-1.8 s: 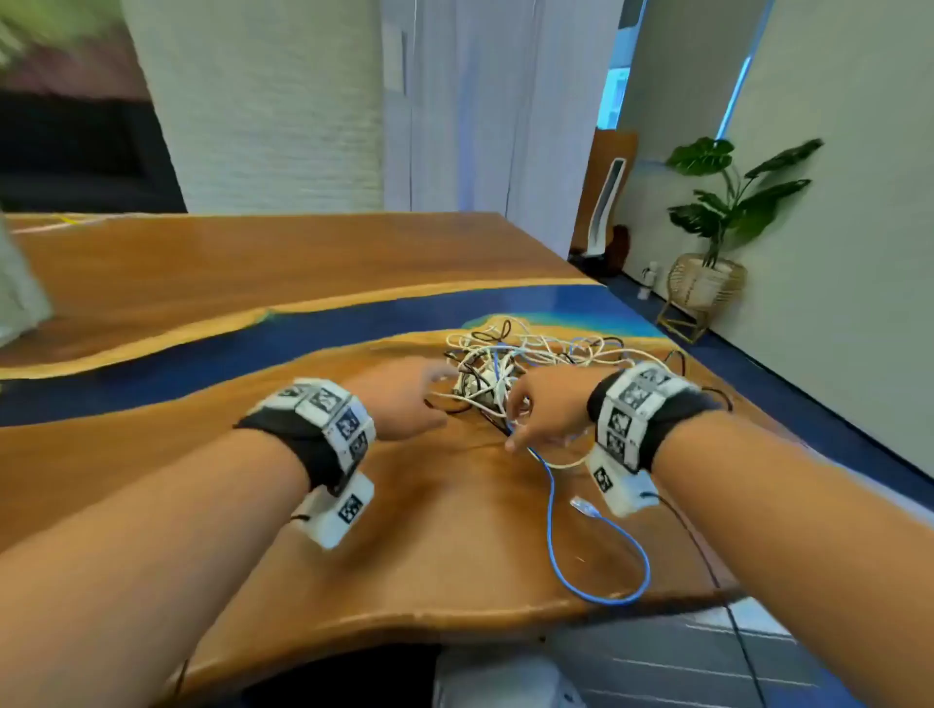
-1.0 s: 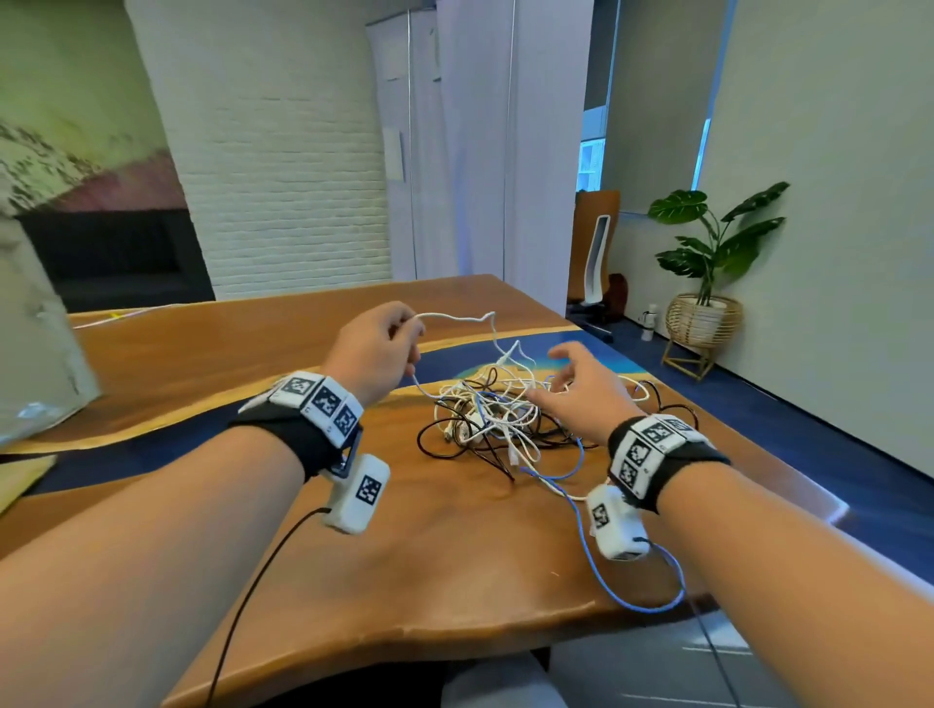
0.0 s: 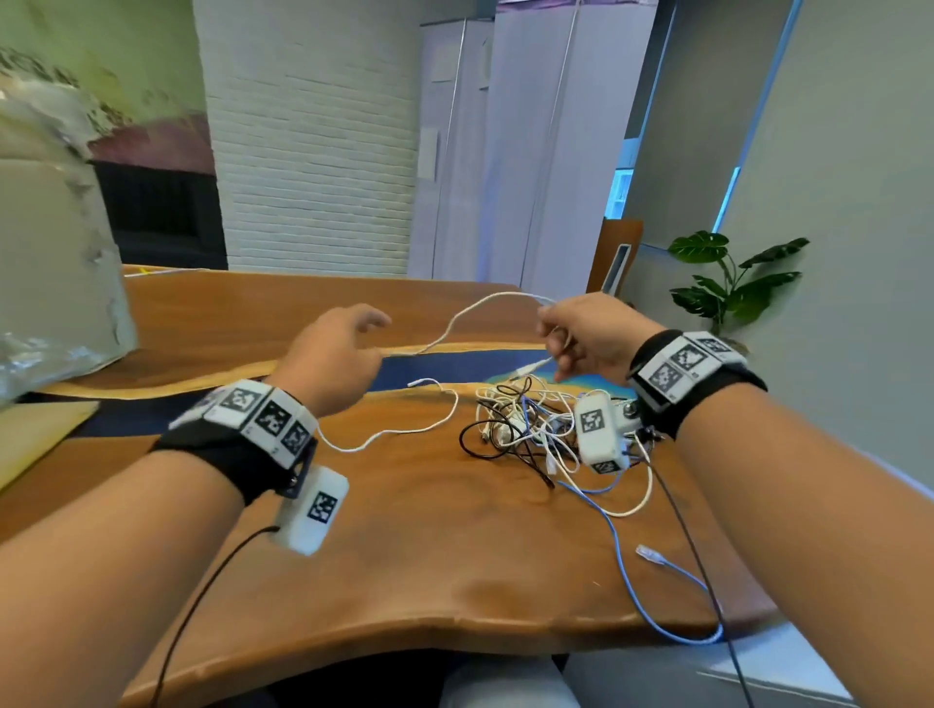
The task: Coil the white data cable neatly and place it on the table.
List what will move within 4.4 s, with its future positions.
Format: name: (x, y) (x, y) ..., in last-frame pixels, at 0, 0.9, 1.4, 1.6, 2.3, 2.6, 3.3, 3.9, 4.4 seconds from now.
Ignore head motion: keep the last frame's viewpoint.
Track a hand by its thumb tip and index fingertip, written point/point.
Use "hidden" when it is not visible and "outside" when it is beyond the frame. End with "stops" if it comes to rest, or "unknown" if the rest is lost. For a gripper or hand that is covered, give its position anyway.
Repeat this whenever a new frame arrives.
white data cable: (460, 317) (394, 369) (338, 378) (337, 381) (392, 391) (374, 394) (392, 382) (360, 386) (375, 380)
left hand: (369, 347)/(393, 323) (365, 373)/(379, 383) (384, 394)/(397, 387) (384, 398)/(381, 414) (364, 366)/(385, 404) (344, 355)/(361, 355) (372, 388)/(393, 406) (358, 365)/(368, 344) (362, 357)/(393, 357)
right hand: (539, 312)/(541, 332) (424, 378)/(409, 367) (412, 381)/(408, 369) (397, 394)/(384, 391) (422, 379)/(408, 389) (385, 410)/(365, 415) (418, 373)/(415, 387) (361, 433)/(353, 456) (404, 386)/(389, 390)

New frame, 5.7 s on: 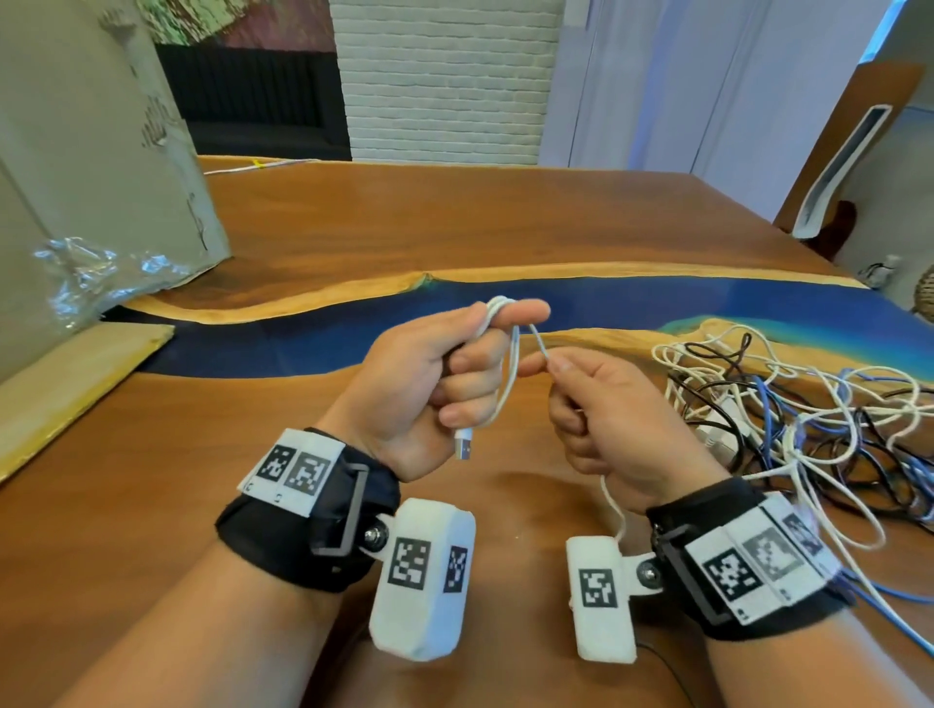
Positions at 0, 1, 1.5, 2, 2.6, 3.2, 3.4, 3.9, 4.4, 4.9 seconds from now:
white data cable: (506, 362) (466, 344) (503, 410) (524, 427) (509, 404) (528, 382) (494, 372) (480, 362) (488, 360) (490, 353)
left hand: (487, 309)/(546, 315) (460, 300)/(491, 273) (525, 374)/(522, 446) (532, 364)/(533, 392) (504, 335)/(484, 365) (520, 331)/(509, 363) (480, 310)/(476, 342) (457, 297)/(459, 322) (461, 298)/(456, 323) (464, 290)/(469, 322)
right hand: (558, 354)/(522, 372) (498, 421)/(471, 444) (543, 396)/(541, 425) (550, 370)/(547, 420) (530, 371)/(513, 360) (490, 404)/(485, 410) (512, 387)/(499, 367) (514, 397)/(508, 385) (556, 345)/(549, 353) (513, 368)/(488, 362)

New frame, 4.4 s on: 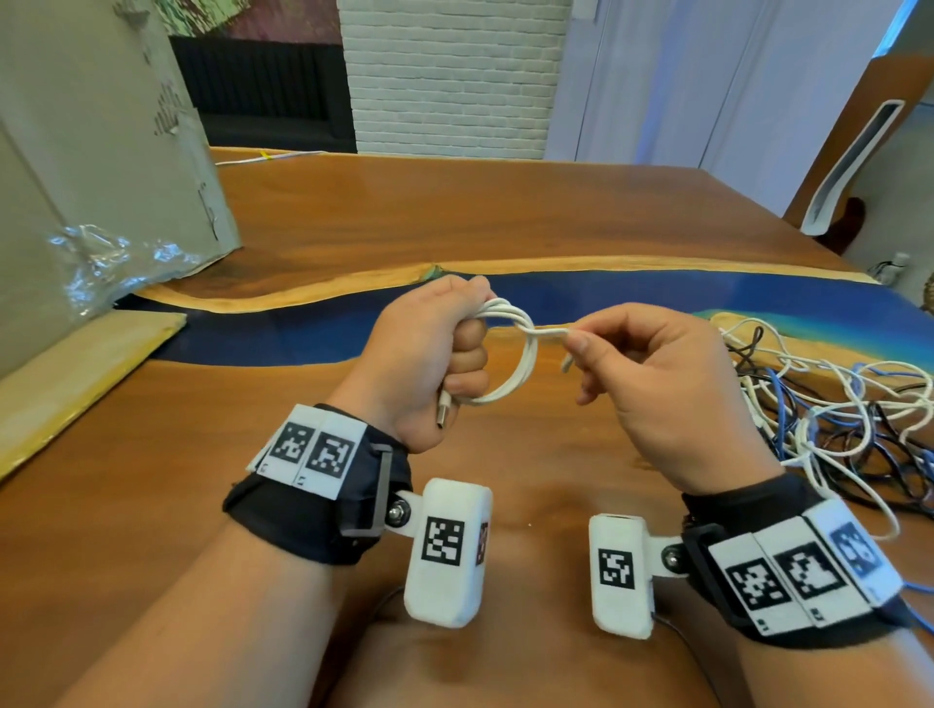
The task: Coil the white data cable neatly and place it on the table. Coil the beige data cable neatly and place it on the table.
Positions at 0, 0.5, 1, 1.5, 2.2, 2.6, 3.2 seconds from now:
white data cable: (505, 347) (507, 341) (519, 363) (524, 342) (437, 317) (410, 349) (429, 359)
left hand: (478, 285)/(474, 310) (481, 278)/(487, 310) (498, 294)/(504, 320) (512, 335)/(524, 296) (417, 313)/(423, 296) (386, 339)/(395, 332) (455, 288)/(465, 282)
right hand: (573, 333)/(567, 341) (531, 355)/(505, 349) (519, 398)/(521, 398) (548, 359)/(546, 336) (559, 357)/(550, 333) (564, 355)/(553, 332) (615, 317)/(599, 310)

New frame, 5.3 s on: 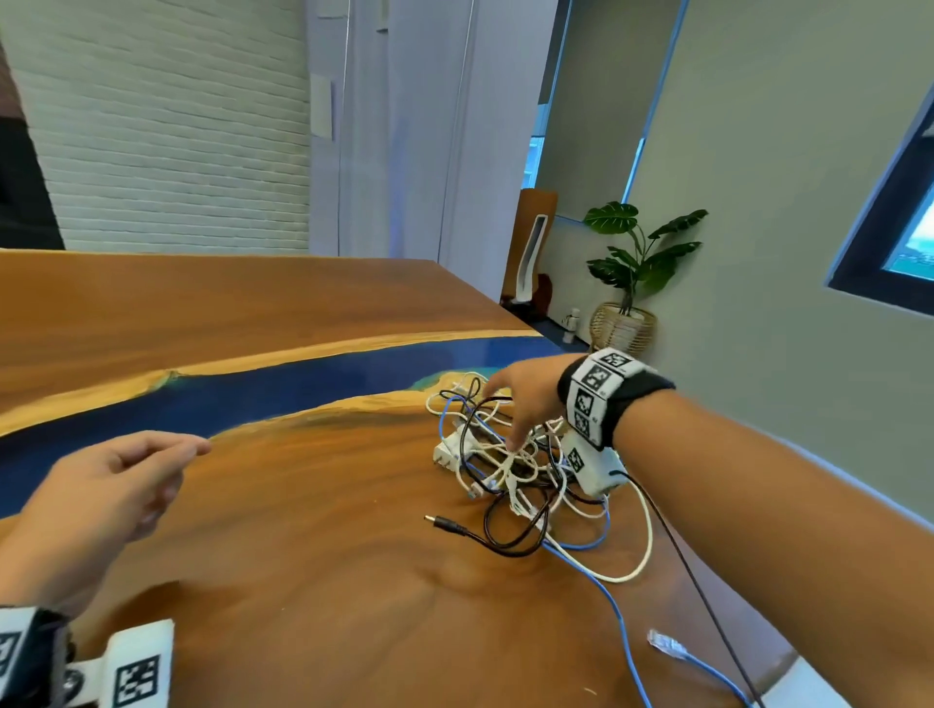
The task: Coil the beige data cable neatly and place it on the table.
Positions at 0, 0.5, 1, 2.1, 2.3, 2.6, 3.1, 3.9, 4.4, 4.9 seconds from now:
beige data cable: (493, 445) (533, 305) (499, 220) (249, 429) (231, 419) (279, 443) (275, 470) (278, 424) (276, 458) (284, 449)
tangle of white, black and blue cables: (518, 470) (542, 438) (493, 448) stops
right hand: (505, 446)/(484, 395) (557, 212)/(532, 212) (585, 136)/(551, 122) (341, 397)/(321, 416) (379, 389)/(349, 381) (391, 400)/(376, 378) (291, 461)/(282, 460) (433, 375)/(418, 374) (337, 385)/(314, 395) (345, 391)/(326, 402)

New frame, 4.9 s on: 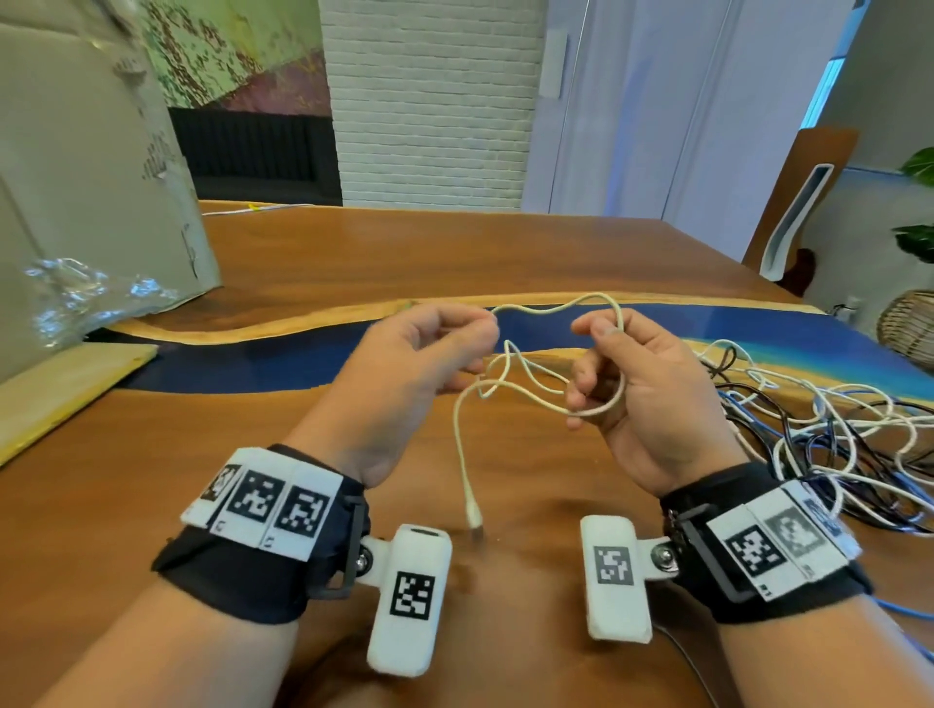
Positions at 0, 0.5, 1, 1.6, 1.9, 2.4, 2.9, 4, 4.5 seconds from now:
beige data cable: (525, 372) (550, 367) (495, 342) (468, 341) (459, 375) (510, 391) (487, 364) (505, 392) (466, 369)
left hand: (492, 333)/(492, 329) (454, 323)/(484, 374) (445, 305)/(477, 349) (397, 269)/(441, 277) (414, 281)/(453, 256) (501, 359)/(523, 399) (465, 315)/(513, 305) (485, 337)/(533, 363) (458, 326)/(486, 312)
right hand: (598, 321)/(577, 328) (543, 367)/(583, 264) (514, 388)/(512, 399) (510, 384)/(469, 368) (477, 423)/(449, 446) (522, 373)/(528, 414) (520, 378)/(483, 366) (541, 347)/(515, 347) (470, 443)/(464, 488)

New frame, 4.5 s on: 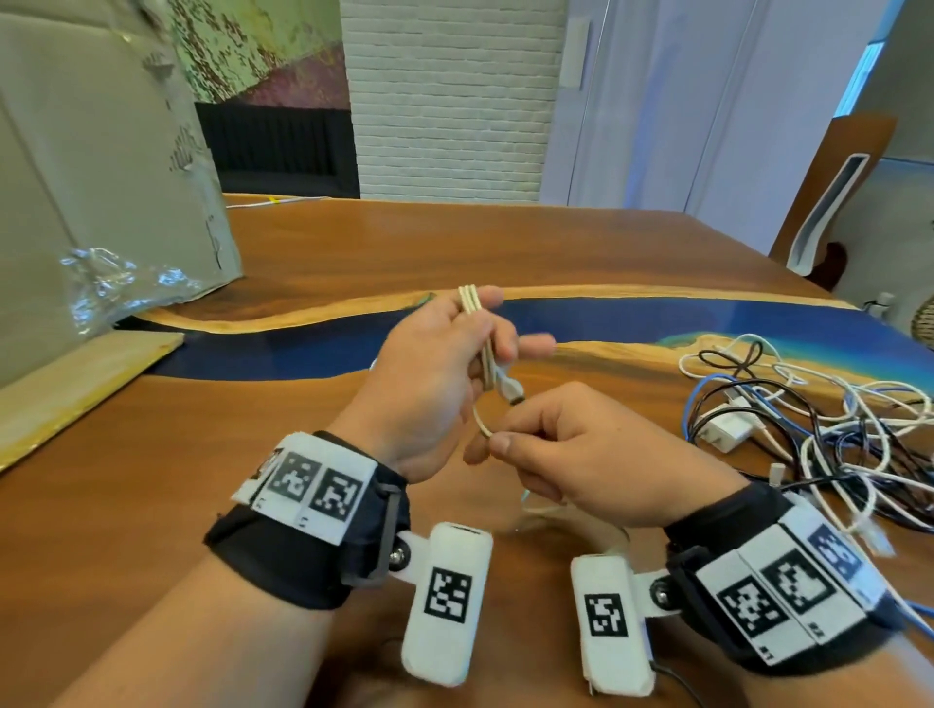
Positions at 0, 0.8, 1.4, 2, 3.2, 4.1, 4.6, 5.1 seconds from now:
beige data cable: (486, 358) (524, 371) (478, 365) (533, 441) (523, 408) (521, 374) (511, 371) (524, 373)
left hand: (479, 315)/(507, 301) (498, 308)/(530, 346) (436, 301)/(478, 301) (539, 385)/(548, 452) (530, 346)/(498, 376) (507, 311)/(496, 345) (506, 310)/(495, 341) (516, 314)/(495, 349)
right hand: (489, 433)/(483, 477) (573, 338)/(553, 357) (508, 449)/(481, 470) (542, 389)/(553, 397) (559, 357)/(547, 383) (539, 354)/(497, 374) (517, 364)/(510, 361) (504, 400)/(500, 339)

